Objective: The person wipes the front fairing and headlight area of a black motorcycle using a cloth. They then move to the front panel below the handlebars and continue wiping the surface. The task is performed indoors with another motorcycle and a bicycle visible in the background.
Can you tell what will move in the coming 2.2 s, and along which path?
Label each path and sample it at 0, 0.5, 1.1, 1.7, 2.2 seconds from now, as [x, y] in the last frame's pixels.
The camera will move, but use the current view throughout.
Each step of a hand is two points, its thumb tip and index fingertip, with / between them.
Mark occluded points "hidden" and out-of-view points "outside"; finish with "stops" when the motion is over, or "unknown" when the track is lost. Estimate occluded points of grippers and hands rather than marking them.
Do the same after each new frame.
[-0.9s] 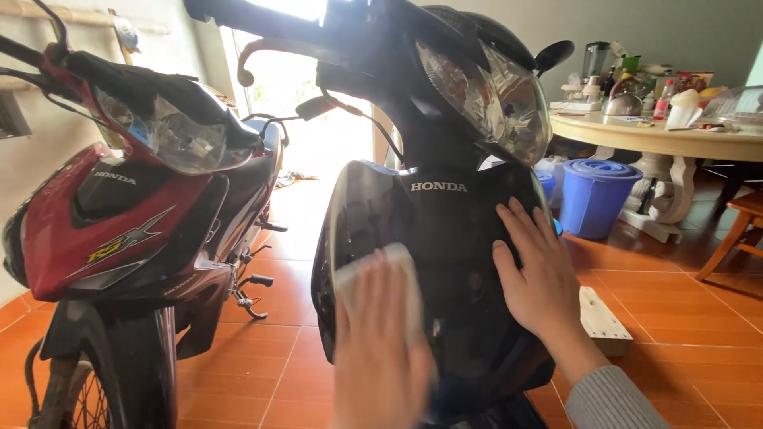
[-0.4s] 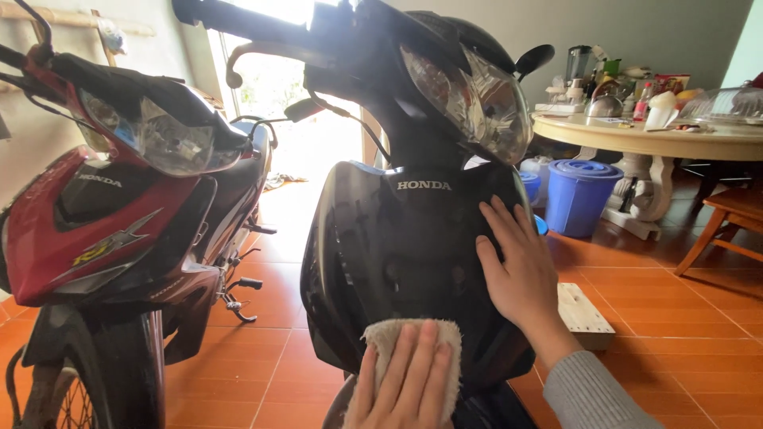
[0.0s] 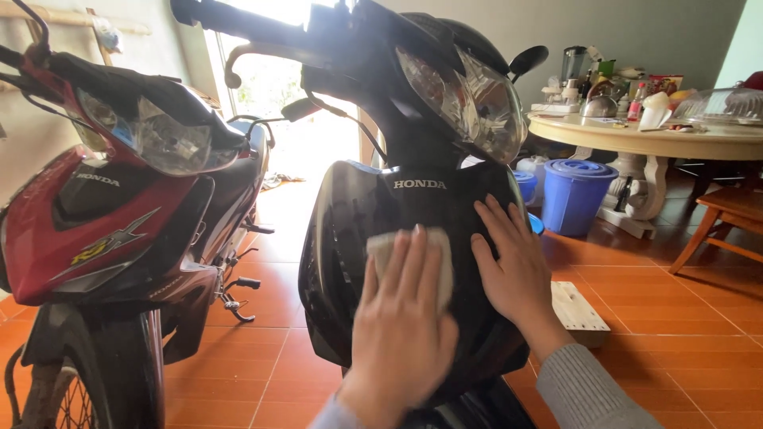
beige cleaning cloth: [409, 269] [391, 333] [556, 326] [497, 288] [497, 298]
left hand: [441, 317]/[437, 247] [363, 305]/[386, 287] [389, 260]/[389, 230] [365, 281]/[365, 243] [364, 282]/[365, 245]
right hand: [477, 235]/[474, 203] [474, 248]/[476, 213] [598, 294]/[571, 284] [448, 312]/[474, 252] [448, 342]/[474, 269]

